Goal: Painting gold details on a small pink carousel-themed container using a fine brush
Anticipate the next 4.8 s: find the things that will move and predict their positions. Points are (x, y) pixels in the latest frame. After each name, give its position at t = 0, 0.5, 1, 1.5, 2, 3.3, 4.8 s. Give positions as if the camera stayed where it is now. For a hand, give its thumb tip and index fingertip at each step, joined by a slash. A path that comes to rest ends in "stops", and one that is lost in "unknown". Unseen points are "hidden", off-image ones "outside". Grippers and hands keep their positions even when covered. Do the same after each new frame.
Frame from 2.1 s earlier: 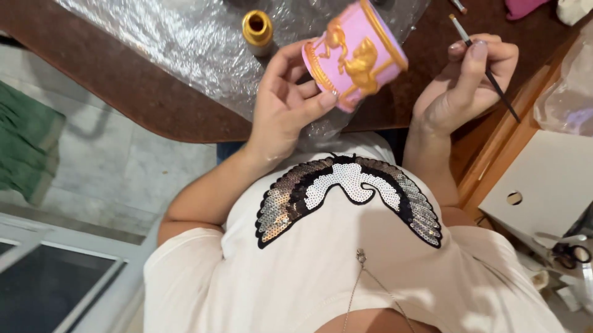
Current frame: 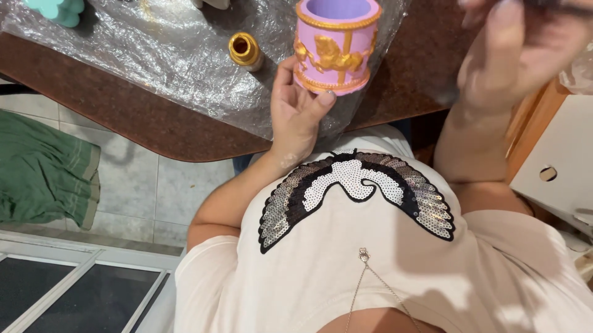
pink carousel container with gold horses: (335, 44) (344, 76) (342, 82) (341, 81) (340, 82) (337, 64) (344, 73)
fine black-handled paintbrush: (554, 5) (485, 155) (437, 160) (437, 158) (432, 165) (426, 86) (495, 47)
left hand: (330, 97)/(306, 59) (351, 114)/(304, 77) (351, 113)/(304, 78) (350, 113)/(303, 76) (351, 112)/(304, 78) (299, 106)/(303, 51) (347, 127)/(299, 55)
right hand: (500, 17)/(517, 9) (423, 124)/(414, 132) (379, 123)/(390, 125) (378, 123)/(388, 124) (374, 125)/(385, 126) (369, 152)/(423, 60) (448, 18)/(432, 50)

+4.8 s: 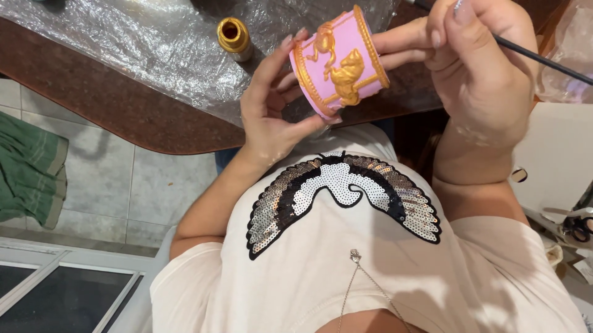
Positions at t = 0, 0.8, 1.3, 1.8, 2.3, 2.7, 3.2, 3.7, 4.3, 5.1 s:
pink carousel container with gold horses: (339, 63) (331, 88) (333, 89) (334, 85) (321, 92) (314, 96) (310, 98) stops
fine black-handled paintbrush: (502, 42) outside outside outside (481, 102) (446, 124) (428, 120) (426, 122) (418, 141) (417, 152)
left hand: (338, 121)/(290, 41) (318, 138)/(290, 55) (321, 144)/(291, 52) (326, 136)/(288, 58) (332, 127)/(283, 73) (332, 124)/(273, 80) (332, 125)/(269, 82) (332, 124)/(269, 81) stops

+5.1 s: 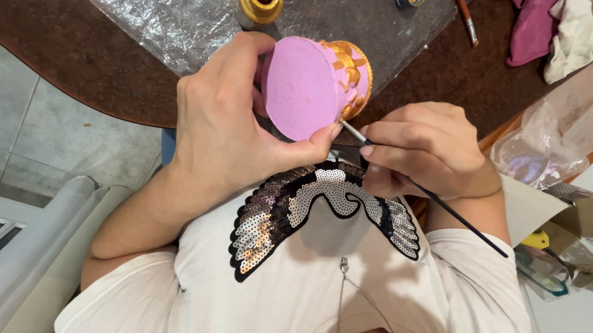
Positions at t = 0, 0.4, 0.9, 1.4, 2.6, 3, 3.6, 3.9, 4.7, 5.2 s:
pink carousel container with gold horses: (317, 88) (317, 86) (317, 86) (317, 87) (316, 90) (322, 86) (340, 56) (328, 42) (327, 45) (331, 48)
fine black-handled paintbrush: (422, 188) (414, 195) (412, 196) (411, 193) (433, 193) (435, 205) (518, 192) (443, 189) (434, 177) (431, 181)
left hand: (331, 125)/(278, 53) (332, 124)/(275, 56) (331, 124)/(274, 57) (331, 126)/(274, 57) (326, 132)/(272, 59) (317, 124)/(277, 60) (315, 102)/(300, 54) (309, 92)/(289, 43) (309, 99)/(285, 43) (312, 100)/(291, 44)
right hand: (371, 157)/(365, 153) (364, 175)/(362, 152) (360, 178)/(360, 153) (363, 173)/(363, 150) (377, 155)/(376, 147) (377, 169)/(375, 160) (493, 149)/(474, 153) (426, 134)/(418, 151) (412, 131)/(409, 142) (406, 140)/(404, 148)

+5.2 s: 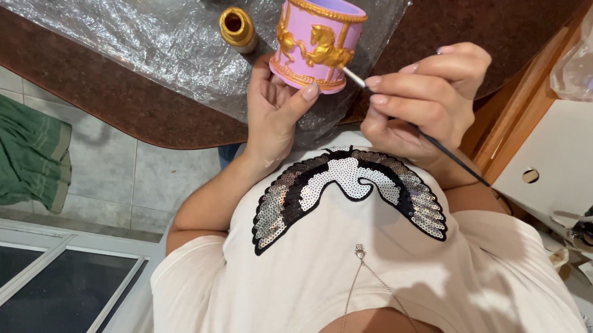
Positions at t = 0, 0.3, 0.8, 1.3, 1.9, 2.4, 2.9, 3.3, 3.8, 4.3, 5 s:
fine black-handled paintbrush: (415, 127) (407, 128) (409, 130) (407, 133) (464, 104) (487, 67) (516, 21) (419, 129) (418, 126) (416, 130) (416, 133)
right hand: (378, 97)/(379, 104) (373, 97)/(374, 105) (373, 97)/(373, 106) (371, 101)/(370, 109) (442, 76)/(425, 80) unknown

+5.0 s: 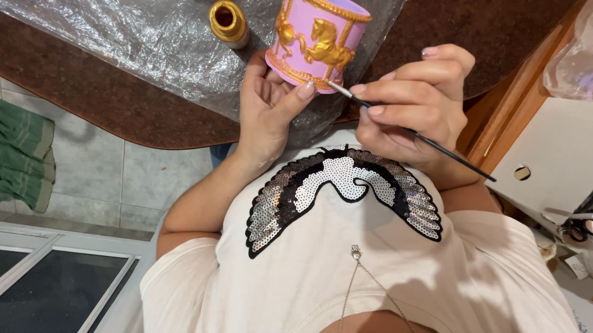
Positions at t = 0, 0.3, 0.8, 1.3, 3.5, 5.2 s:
fine black-handled paintbrush: (410, 130) (410, 129) (409, 130) (413, 129) (540, 2) hidden
left hand: (310, 89)/(287, 52) (309, 88)/(286, 53) (310, 91)/(287, 53) (310, 90)/(287, 52) (290, 77)/(296, 53) (299, 83)/(284, 54)
right hand: (366, 99)/(379, 114) (365, 98)/(379, 112) (366, 97)/(378, 112) (371, 94)/(383, 110) outside unknown

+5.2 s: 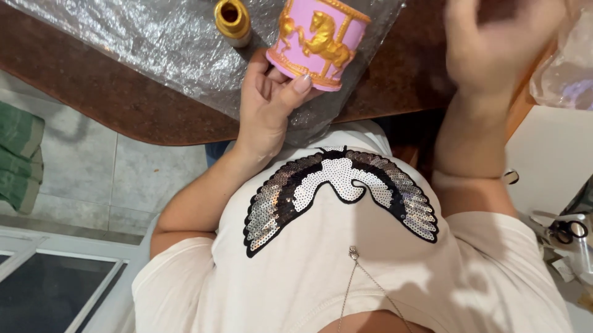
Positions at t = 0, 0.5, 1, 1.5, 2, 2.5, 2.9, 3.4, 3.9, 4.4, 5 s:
pink carousel container with gold horses: (318, 41) (321, 38) (330, 34) (327, 35) (326, 35) (328, 36) (328, 36) (326, 39) (322, 40) (321, 46) (321, 47)
fine black-handled paintbrush: hidden hidden outside (403, 137) (402, 134) (400, 134) (402, 136) (401, 137) (435, 120) (423, 117) (422, 117)
left hand: (305, 83)/(289, 55) (306, 84)/(294, 54) (321, 81)/(295, 56) (322, 76)/(291, 58) (323, 75)/(289, 59) (325, 76)/(291, 59) (325, 76)/(291, 58) (322, 77)/(290, 61) (314, 84)/(290, 57) stops

